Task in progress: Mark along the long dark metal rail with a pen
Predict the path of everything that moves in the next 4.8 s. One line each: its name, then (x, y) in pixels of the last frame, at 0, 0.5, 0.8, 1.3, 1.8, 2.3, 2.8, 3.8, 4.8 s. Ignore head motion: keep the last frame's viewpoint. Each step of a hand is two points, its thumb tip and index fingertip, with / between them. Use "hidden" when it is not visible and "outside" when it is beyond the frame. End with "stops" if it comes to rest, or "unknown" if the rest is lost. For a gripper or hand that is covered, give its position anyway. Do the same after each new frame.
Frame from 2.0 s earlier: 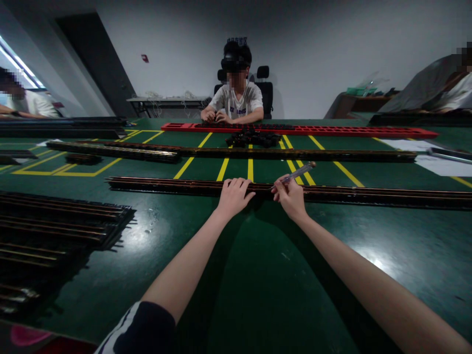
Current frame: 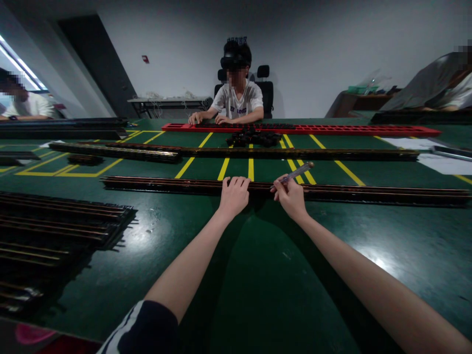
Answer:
long dark metal rail: (283, 191) (282, 191) (282, 191) (278, 191) (279, 191) (278, 191) (274, 190) (269, 190) (267, 191)

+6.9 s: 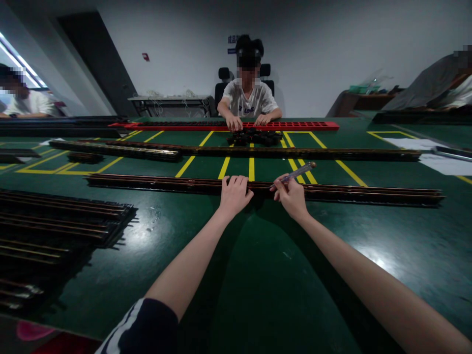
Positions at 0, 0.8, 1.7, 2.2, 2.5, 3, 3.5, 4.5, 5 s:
long dark metal rail: (263, 189) (259, 189) (259, 189) (256, 189) (255, 188) (254, 188) (257, 189) (252, 187) (252, 188)

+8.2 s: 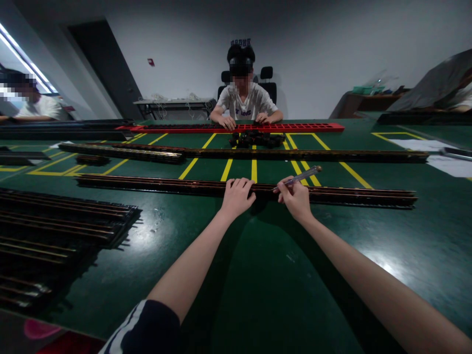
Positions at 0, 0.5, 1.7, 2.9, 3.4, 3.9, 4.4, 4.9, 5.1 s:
long dark metal rail: (246, 190) (243, 190) (238, 189) (238, 189) (233, 189) (232, 188) stops
left hand: (254, 191)/(255, 184) (253, 189)/(255, 184) (248, 189)/(254, 182) (249, 189)/(254, 182) (245, 189)/(253, 182) (247, 190)/(256, 183) (255, 191)/(254, 183) (253, 190)/(254, 183) (251, 189)/(252, 183)

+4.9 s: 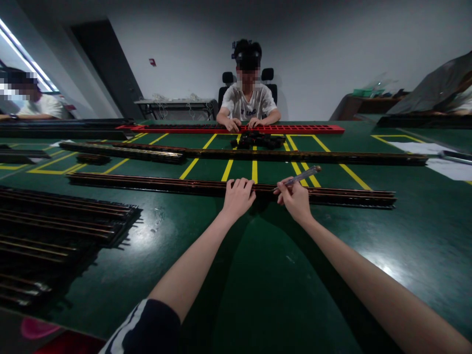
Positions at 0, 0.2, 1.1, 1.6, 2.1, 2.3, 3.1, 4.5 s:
long dark metal rail: (231, 189) (229, 189) (227, 188) (223, 188) stops

